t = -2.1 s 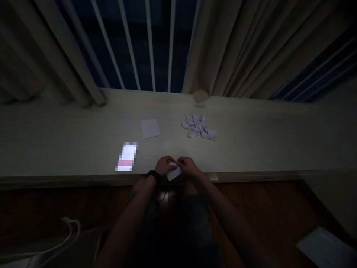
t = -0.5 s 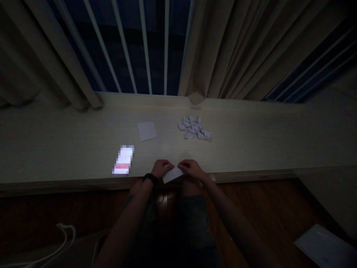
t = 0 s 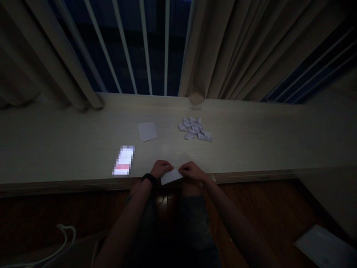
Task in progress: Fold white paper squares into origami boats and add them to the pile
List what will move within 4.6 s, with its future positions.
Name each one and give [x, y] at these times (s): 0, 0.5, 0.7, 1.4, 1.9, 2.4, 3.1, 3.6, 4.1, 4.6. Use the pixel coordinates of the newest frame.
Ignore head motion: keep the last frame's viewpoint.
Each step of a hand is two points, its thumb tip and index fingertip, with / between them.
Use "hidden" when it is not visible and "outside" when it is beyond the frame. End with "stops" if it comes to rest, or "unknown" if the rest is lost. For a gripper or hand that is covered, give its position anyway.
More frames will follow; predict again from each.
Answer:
white folded paper: [171, 176] [172, 174] [172, 176] [175, 180] [167, 180] [173, 171] [173, 167] [173, 165] stops
left hand: [173, 168]/[171, 169] [173, 165]/[172, 166] [173, 169]/[173, 170] [173, 171]/[173, 173] [167, 171]/[165, 174] [170, 170]/[169, 169] [171, 168]/[167, 167] [172, 168]/[168, 169] [175, 171]/[169, 170] [174, 169]/[171, 171]
right hand: [181, 172]/[180, 175] [180, 168]/[180, 169] [179, 167]/[178, 170] [183, 169]/[183, 171] [190, 173]/[188, 176] unknown

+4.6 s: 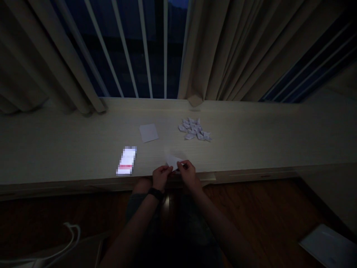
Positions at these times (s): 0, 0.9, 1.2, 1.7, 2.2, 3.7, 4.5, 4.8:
white folded paper: [173, 162] [174, 162] [173, 161] [169, 161] [169, 162] [170, 171] [172, 172] [173, 173]
right hand: [179, 162]/[179, 165] [177, 163]/[181, 157] [176, 164]/[175, 169] [172, 168]/[172, 172] [173, 171]/[172, 172] [180, 170]/[179, 167] [183, 168]/[181, 170] [182, 172]/[181, 175]

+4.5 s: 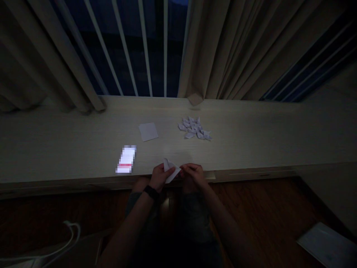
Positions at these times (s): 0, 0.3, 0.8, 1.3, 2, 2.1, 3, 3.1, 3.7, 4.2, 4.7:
white folded paper: [171, 170] [173, 172] [174, 173] [174, 173] [177, 180] [177, 180] [174, 171] [173, 166] [166, 160] [165, 162] [164, 162]
left hand: [176, 169]/[174, 168] [177, 171]/[175, 170] [179, 173]/[177, 173] [179, 174]/[177, 173] [183, 183]/[179, 175] [183, 183]/[178, 175] [177, 173]/[173, 167] [176, 168]/[172, 163] [165, 160]/[164, 158] [164, 171]/[167, 165] [165, 174]/[167, 164]
right hand: [183, 167]/[180, 169] [181, 171]/[181, 174] [183, 174]/[184, 179] [183, 176]/[185, 180] [183, 181]/[186, 182] [182, 179]/[185, 181] [177, 162]/[178, 167] [176, 159]/[177, 161] [172, 167]/[169, 160] [170, 171]/[165, 164] [168, 167]/[165, 160]

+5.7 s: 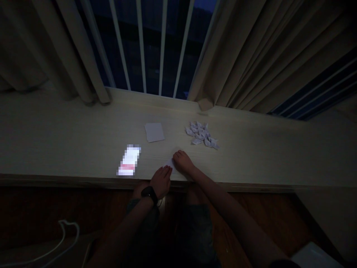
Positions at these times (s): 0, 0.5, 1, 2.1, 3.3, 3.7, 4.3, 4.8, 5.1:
left hand: [169, 179]/[173, 169] [169, 179]/[174, 170] [168, 179]/[174, 169] [168, 179]/[174, 169] [168, 179]/[174, 169] [170, 179]/[174, 170] [172, 179]/[176, 171] [172, 170]/[168, 167] [176, 172]/[171, 173]
right hand: [175, 160]/[175, 160] [177, 175]/[177, 176] [175, 167]/[175, 167] [176, 164]/[175, 163] [177, 157]/[177, 157] [175, 171]/[177, 168] [175, 170]/[178, 168] [177, 170]/[181, 164] [179, 171]/[182, 161]

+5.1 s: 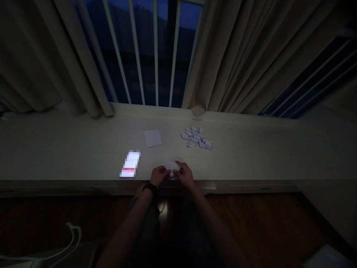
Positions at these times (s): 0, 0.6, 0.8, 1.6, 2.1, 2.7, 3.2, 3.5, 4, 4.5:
left hand: [172, 171]/[168, 172] [169, 171]/[172, 164] [172, 175]/[175, 171] [172, 176]/[176, 170] [172, 176]/[174, 171] [171, 176]/[173, 168] [171, 175]/[172, 167] [171, 174]/[172, 167] [170, 174]/[170, 166] [174, 172]/[175, 165]
right hand: [175, 171]/[177, 161] [176, 170]/[176, 165] [175, 170]/[175, 164] [177, 172]/[173, 167] [177, 176]/[172, 170] [176, 178]/[171, 169] [177, 182]/[172, 172] [180, 184]/[176, 174] [182, 183]/[179, 174] [180, 182]/[177, 176]

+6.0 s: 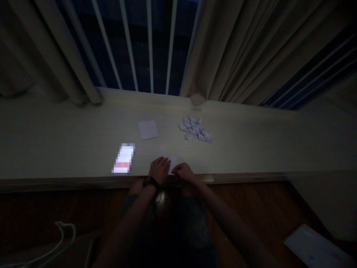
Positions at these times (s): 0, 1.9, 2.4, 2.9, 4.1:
left hand: [170, 166]/[172, 162] [171, 164]/[171, 161] [171, 164]/[171, 162] [171, 165]/[170, 162] [164, 169]/[161, 160]
right hand: [175, 171]/[173, 173] [168, 154]/[169, 156] [172, 157]/[171, 160] [180, 170]/[180, 172] [171, 165]/[173, 162]

